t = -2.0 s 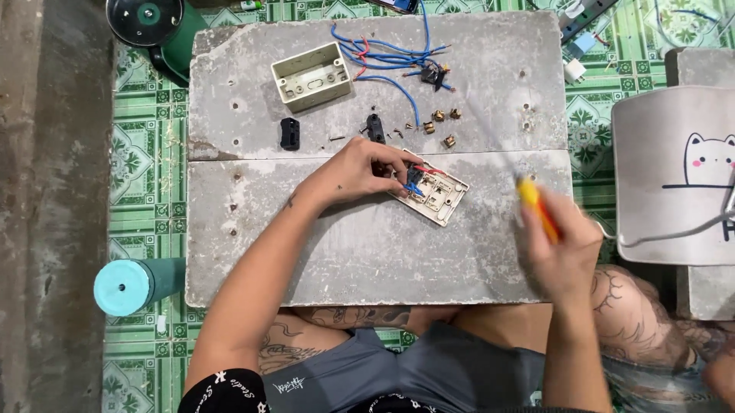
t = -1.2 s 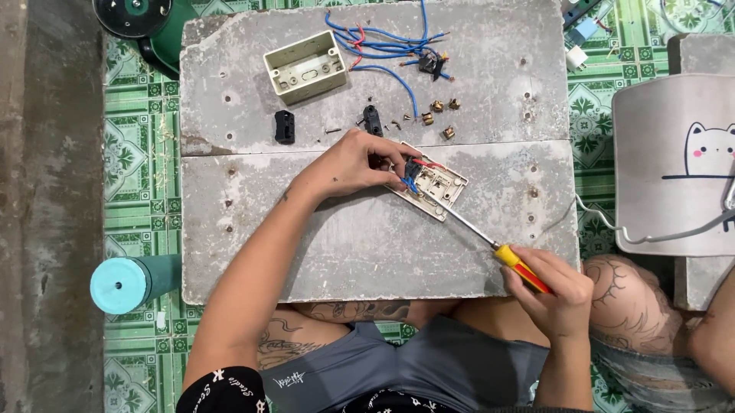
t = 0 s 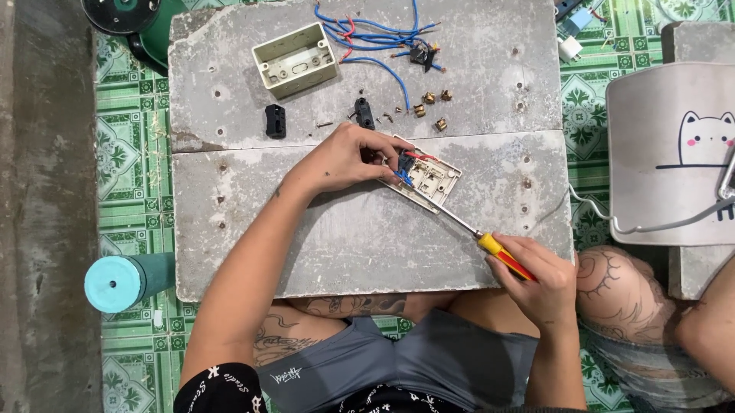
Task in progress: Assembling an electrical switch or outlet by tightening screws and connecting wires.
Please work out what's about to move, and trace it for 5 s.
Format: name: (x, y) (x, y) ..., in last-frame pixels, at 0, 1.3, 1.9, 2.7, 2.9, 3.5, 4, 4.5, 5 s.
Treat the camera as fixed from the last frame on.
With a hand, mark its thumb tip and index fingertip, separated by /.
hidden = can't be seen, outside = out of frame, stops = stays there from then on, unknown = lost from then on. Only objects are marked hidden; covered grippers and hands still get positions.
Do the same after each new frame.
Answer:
right hand: (490, 257)/(491, 238) (494, 259)/(506, 241) (494, 261)/(508, 242) (498, 256)/(505, 243) (486, 259)/(502, 239) (496, 260)/(504, 247) (501, 257)/(503, 249) (499, 258)/(509, 245) (501, 258)/(509, 242)

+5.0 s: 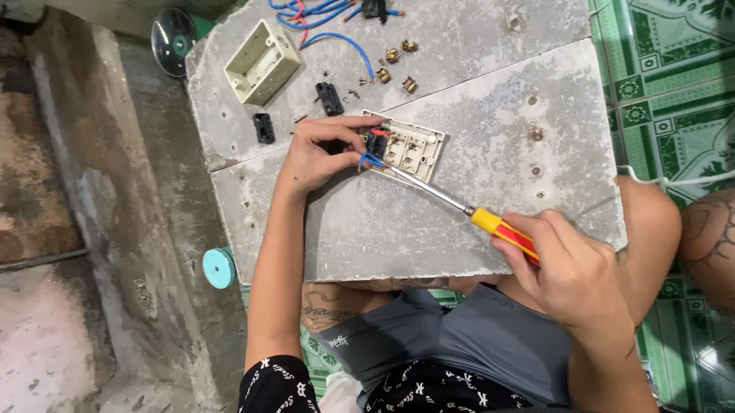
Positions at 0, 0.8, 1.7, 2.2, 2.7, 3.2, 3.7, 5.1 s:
yellow and red screwdriver: (470, 211) (470, 212) (473, 203) (469, 211) (478, 202) (488, 199) (487, 206) (440, 84)
left hand: (370, 155)/(364, 157) (371, 153)/(367, 154) (372, 160)/(368, 151) (373, 163)/(372, 153) (372, 163)/(370, 156) (372, 165)/(371, 156) (374, 167)/(374, 156) (377, 171)/(370, 158)
right hand: (497, 239)/(511, 217) (489, 240)/(499, 207) (502, 228)/(503, 215) (486, 239)/(486, 217) (494, 232)/(490, 203) (511, 228)/(498, 203) (504, 233)/(496, 207) (448, 127)/(435, 91)

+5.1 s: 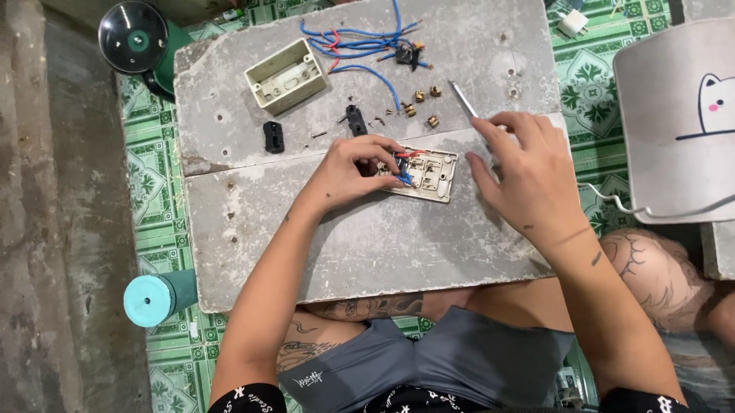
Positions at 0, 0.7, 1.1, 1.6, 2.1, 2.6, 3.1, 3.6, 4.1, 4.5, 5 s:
black socket module: (356, 120) (354, 119) (359, 109) (377, 102) (383, 107) (386, 109) (387, 111) (393, 112) (393, 112) (398, 112) (399, 116)
brass terminal clip: (419, 96) (419, 96) (418, 93) (411, 99) (399, 102) (401, 101) (400, 99) (406, 98) (405, 100) (401, 105) (407, 98)
left hand: (402, 185)/(398, 172) (363, 126)/(360, 98) (375, 120)/(367, 96) (380, 112)/(377, 106) (358, 98)/(388, 96) (364, 97)/(391, 93) (370, 99)/(393, 96) (397, 125)/(403, 94) (401, 129)/(401, 91) (402, 138)/(395, 97) (405, 141)/(394, 105)
right hand: (473, 152)/(473, 122) (424, 122)/(422, 96) (423, 118)/(428, 89) (420, 122)/(418, 108) (403, 117)/(400, 105) (408, 111)/(405, 103) (402, 108)/(399, 98) (410, 105)/(406, 99) (404, 113)/(415, 106) (402, 116)/(406, 112) (406, 112)/(419, 107)

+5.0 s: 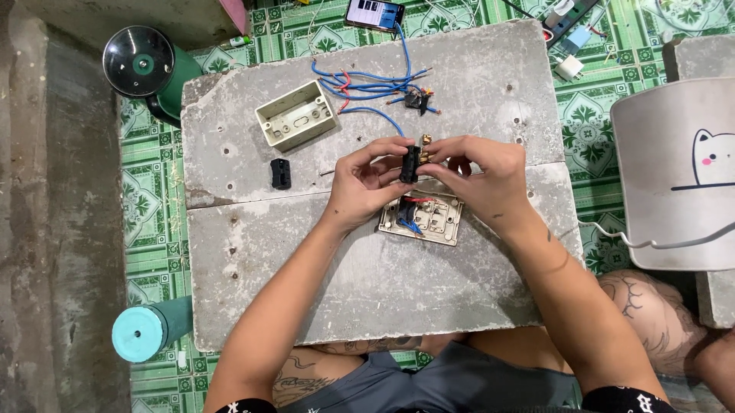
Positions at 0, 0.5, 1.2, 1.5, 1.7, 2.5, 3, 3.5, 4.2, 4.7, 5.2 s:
black socket module: (410, 164) (411, 164) (409, 161) (400, 150) (399, 151) (399, 155) (399, 155) (400, 154) (403, 155) (406, 159) (412, 160)
brass terminal clip: hidden hidden hidden (428, 157) (428, 157) (426, 154) (433, 151) (424, 152) (410, 164) hidden hidden
left hand: (415, 188)/(406, 153) (415, 188)/(406, 152) (414, 183)/(409, 151) (406, 174)/(391, 124) (408, 175)/(393, 120) (413, 175)/(395, 137) (411, 176)/(396, 137) (412, 176)/(397, 131) (413, 178)/(401, 133) (412, 182)/(405, 134) (414, 182)/(409, 137)
right hand: (419, 165)/(432, 161) (426, 156)/(428, 160) (425, 155)/(419, 157) (460, 136)/(449, 123) (437, 160)/(433, 145) (427, 162)/(424, 148) (433, 162)/(420, 143) (426, 161)/(427, 141) (412, 165)/(405, 147) (420, 164)/(413, 130) (413, 180)/(418, 138)

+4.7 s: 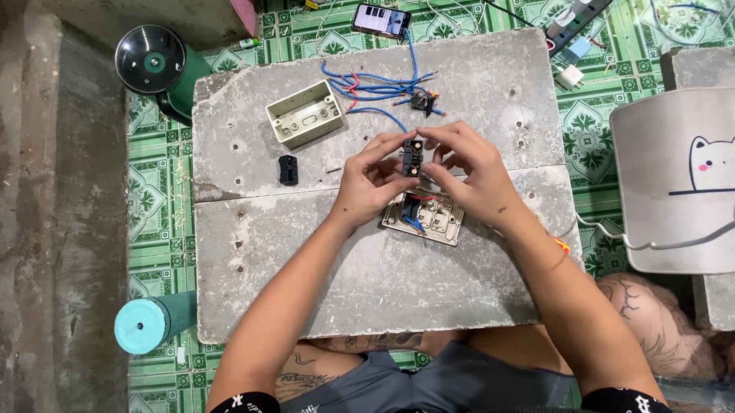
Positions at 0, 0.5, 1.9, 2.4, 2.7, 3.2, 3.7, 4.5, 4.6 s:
black socket module: (412, 157) (418, 159) (438, 222) (426, 220) (427, 218) (426, 216) (425, 215) (428, 211) (427, 210)
left hand: (417, 181)/(411, 134) (419, 180)/(415, 136) (414, 240)/(422, 195) (413, 242)/(423, 195) (411, 243)/(422, 195) (416, 241)/(423, 192) (417, 241)/(426, 188) (418, 242)/(425, 180) (419, 243)/(426, 181)
right hand: (425, 162)/(420, 129) (419, 178)/(424, 137) (435, 231)/(437, 211) (430, 231)/(423, 208) (432, 230)/(425, 206) (430, 231)/(425, 206) (433, 231)/(424, 199) (430, 227)/(433, 196) (431, 228)/(432, 198)

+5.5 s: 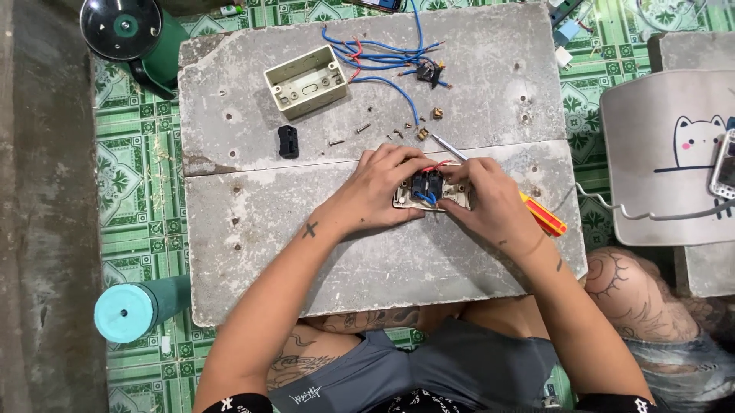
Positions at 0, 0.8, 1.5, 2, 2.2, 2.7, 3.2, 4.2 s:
yellow and red screwdriver: (523, 196) (504, 171) (521, 154) stops
cream outlet plate with short wires: (433, 188) (426, 199) stops
black socket module: (435, 185) (425, 199) stops
left hand: (423, 218)/(433, 164) (414, 229)/(427, 177) (345, 153)/(342, 172) (364, 171)/(366, 193) (368, 162)/(383, 184) (373, 158)/(385, 176) (375, 157)/(391, 154) (381, 158)/(389, 133)
right hand: (444, 204)/(451, 180) (503, 181)/(498, 163) (407, 132)/(406, 121) (402, 135)/(407, 132) (404, 132)/(405, 130) (418, 145)/(425, 128) (408, 131)/(407, 127) (413, 123)/(410, 124)

